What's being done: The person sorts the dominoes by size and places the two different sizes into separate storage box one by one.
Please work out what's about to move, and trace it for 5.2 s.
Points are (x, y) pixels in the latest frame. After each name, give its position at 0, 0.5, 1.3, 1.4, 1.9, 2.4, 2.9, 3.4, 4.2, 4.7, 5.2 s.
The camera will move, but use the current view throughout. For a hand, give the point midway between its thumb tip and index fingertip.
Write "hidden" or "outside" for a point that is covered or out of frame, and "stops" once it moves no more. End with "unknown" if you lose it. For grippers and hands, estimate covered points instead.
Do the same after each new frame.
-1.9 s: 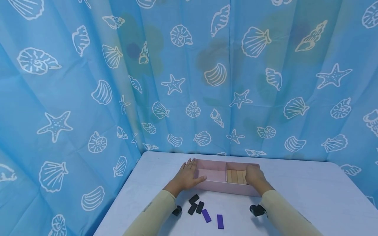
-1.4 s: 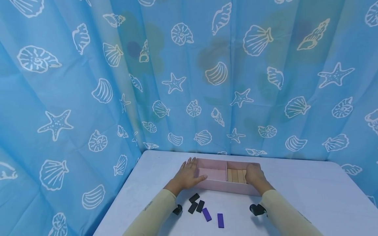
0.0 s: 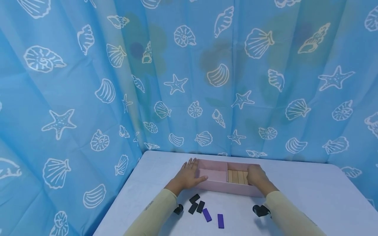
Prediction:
black domino: (194, 199) (194, 199) (194, 199) (194, 199) (194, 199) (194, 199) (195, 199) (195, 198) (195, 196) (197, 193) (203, 188)
left hand: (205, 165) (205, 166) (201, 175) (201, 177) (201, 184) (199, 189) (199, 193) (199, 195) (199, 195) (202, 191) (207, 185)
right hand: (250, 174) (249, 166) stops

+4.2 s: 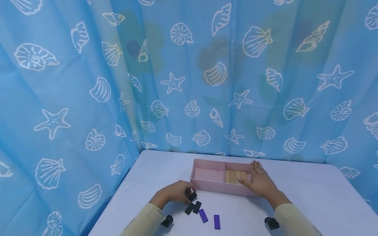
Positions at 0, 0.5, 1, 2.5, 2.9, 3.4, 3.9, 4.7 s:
black domino: (192, 196) (194, 193) (200, 188) (208, 169) (211, 171) (214, 175) (215, 175) (220, 175)
left hand: (196, 195) (199, 191) (204, 185) (211, 166) (214, 168) (216, 170) (217, 173) (220, 175)

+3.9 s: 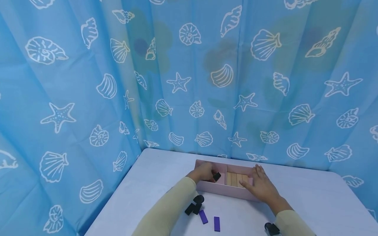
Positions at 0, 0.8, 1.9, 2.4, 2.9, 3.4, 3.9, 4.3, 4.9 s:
left hand: (219, 175) (222, 177) (222, 177) (220, 176) (218, 174) (212, 175) (204, 184) (195, 193) (193, 202)

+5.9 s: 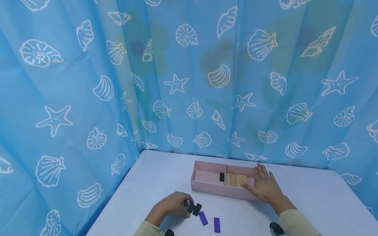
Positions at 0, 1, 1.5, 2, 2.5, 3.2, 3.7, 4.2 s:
black domino: (191, 208) (193, 202) (194, 186) (194, 179) (201, 172) (206, 169) (210, 165) (214, 167)
left hand: (195, 206) (196, 197) (197, 181) (197, 173) (203, 167) (208, 164) (212, 162) (215, 164)

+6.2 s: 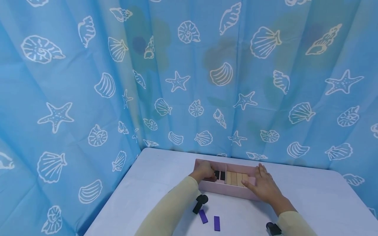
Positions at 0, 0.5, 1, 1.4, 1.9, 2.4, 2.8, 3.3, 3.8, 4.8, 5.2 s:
left hand: (217, 174) (218, 174) (218, 174) (217, 171) (215, 170) (211, 172) (212, 178) (206, 188) (203, 197) (201, 202) (201, 203)

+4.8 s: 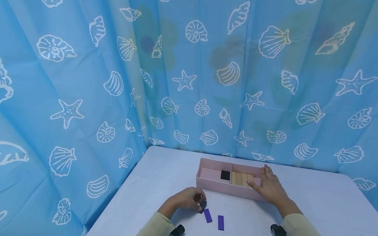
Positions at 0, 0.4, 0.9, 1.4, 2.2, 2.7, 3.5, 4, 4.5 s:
black domino: (203, 206) (203, 206) (203, 204) (202, 195) (203, 182) (206, 177) (216, 169) (216, 169) (217, 173)
left hand: (205, 201) (206, 202) (205, 198) (205, 190) (207, 178) (209, 173) (217, 166) stops

